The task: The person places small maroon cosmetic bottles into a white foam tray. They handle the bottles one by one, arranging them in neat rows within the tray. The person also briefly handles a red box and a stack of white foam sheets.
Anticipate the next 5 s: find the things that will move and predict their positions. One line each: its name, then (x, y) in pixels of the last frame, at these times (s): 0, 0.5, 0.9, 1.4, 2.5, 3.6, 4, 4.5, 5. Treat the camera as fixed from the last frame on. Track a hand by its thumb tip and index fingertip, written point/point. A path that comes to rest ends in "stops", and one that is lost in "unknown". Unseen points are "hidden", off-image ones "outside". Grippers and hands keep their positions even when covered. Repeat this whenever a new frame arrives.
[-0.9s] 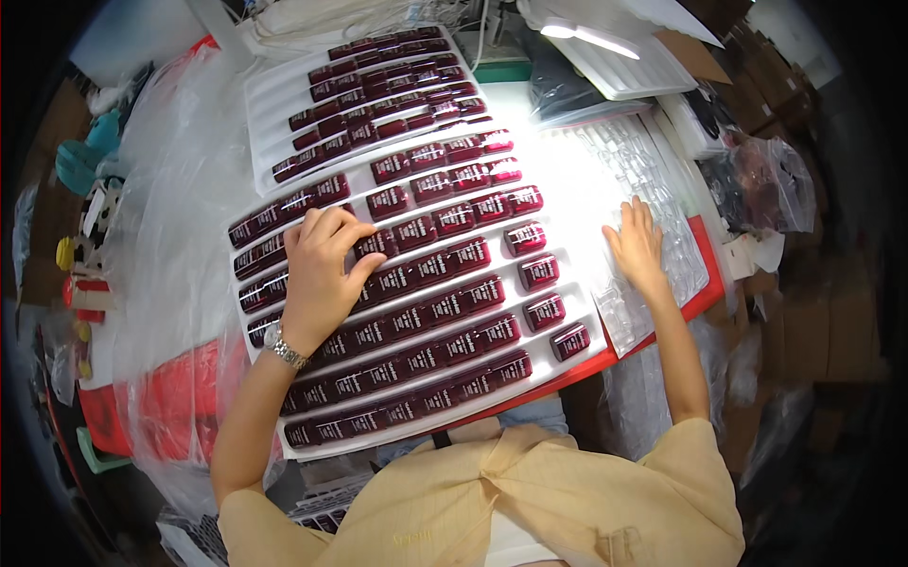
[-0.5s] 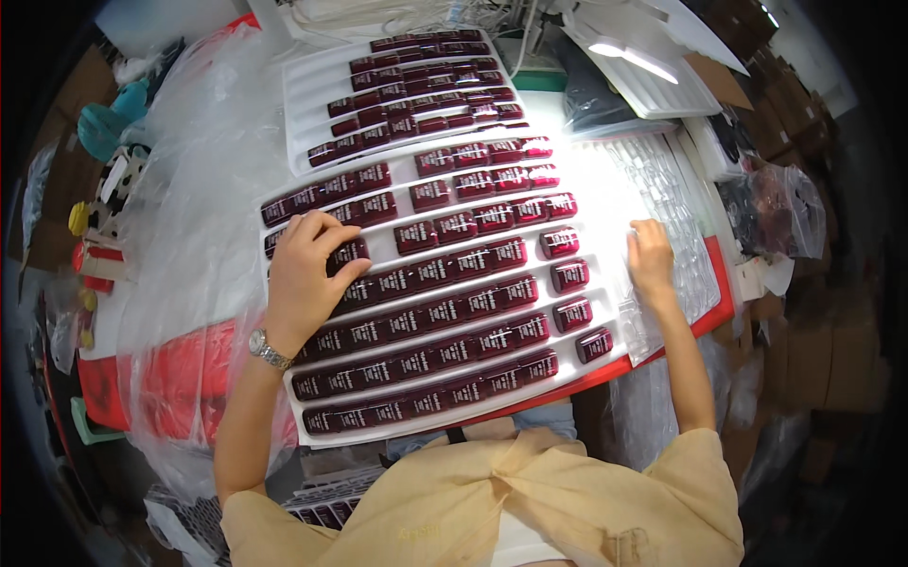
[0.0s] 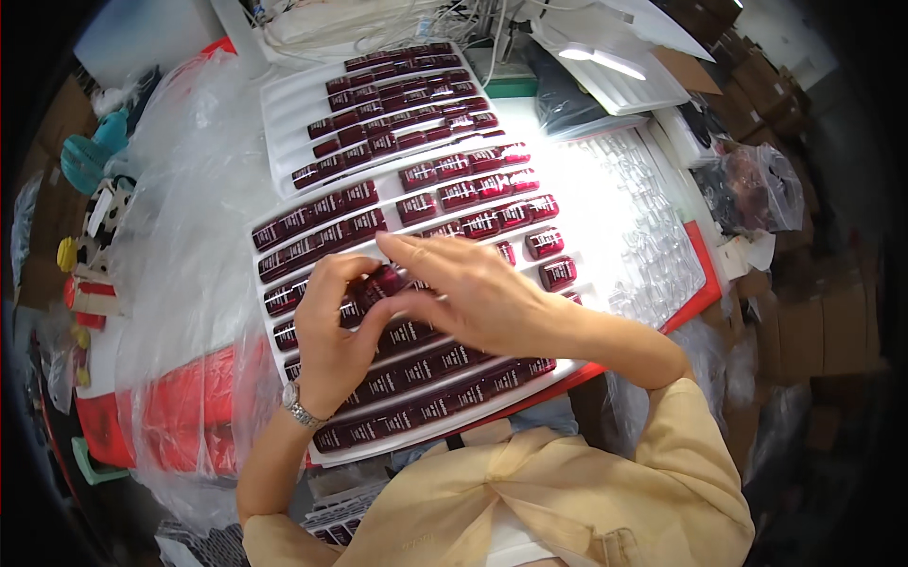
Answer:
maroon cosmetic bottle: (380, 285) (367, 265) stops
maroon cosmetic bottle: (366, 224) (366, 224) (362, 224) (384, 222) stops
maroon cosmetic bottle: (359, 196) (359, 196) (359, 196) (359, 196) (373, 192) (343, 215) (342, 203) stops
maroon cosmetic bottle: (332, 238) (332, 238) (332, 238) (332, 238) (332, 238) (332, 238) (332, 238) (346, 249) (325, 220)
clear plastic cap: hidden hidden hidden hidden hidden hidden (392, 142) (374, 242) (412, 219)
left hand: (393, 299)/(372, 264) (378, 276)/(370, 240) (355, 247)/(347, 215) (365, 250)/(355, 221) (370, 212)/(364, 186) (332, 236)/(330, 210) (338, 213)/(333, 193) (337, 269)/(331, 229) (340, 231)/(338, 207)
right hand: (411, 308)/(378, 250) (593, 172)/(602, 160) (588, 157)/(592, 153) (491, 192)/(480, 167) (541, 134)/(547, 120) (368, 178)/(380, 184) (396, 151)/(391, 132) (376, 223)/(381, 230) (422, 197)/(419, 205)

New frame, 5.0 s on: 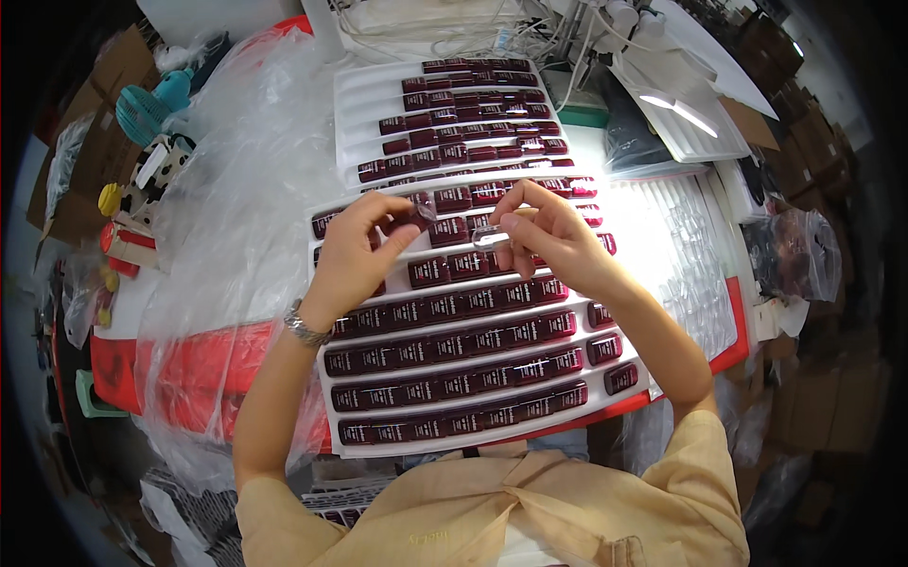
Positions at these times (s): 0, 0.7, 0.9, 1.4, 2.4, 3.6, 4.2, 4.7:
maroon cosmetic bottle: (402, 220) (413, 231) (414, 234) (425, 234) stops
maroon cosmetic bottle: hidden hidden hidden (449, 261) (377, 242) (386, 239) stops
maroon cosmetic bottle: hidden hidden hidden hidden (362, 285) (406, 295) (356, 276) (369, 276)
clear plastic cap: hidden hidden hidden hidden hidden hidden (448, 244) (521, 225)
left hand: (412, 232)/(414, 208) (415, 248)/(415, 216) (418, 250)/(414, 222) (448, 288)/(437, 248) (375, 254)/(370, 231) (401, 317)/(394, 282) (352, 300)/(339, 271) (361, 294)/(352, 271)
right hand: (502, 218)/(497, 224) (640, 167)/(642, 161) (636, 213)/(640, 202) (511, 247)/(511, 218) (670, 221)/(664, 210) (376, 327)/(384, 258) (464, 228)/(455, 219) (520, 271)/(518, 226)

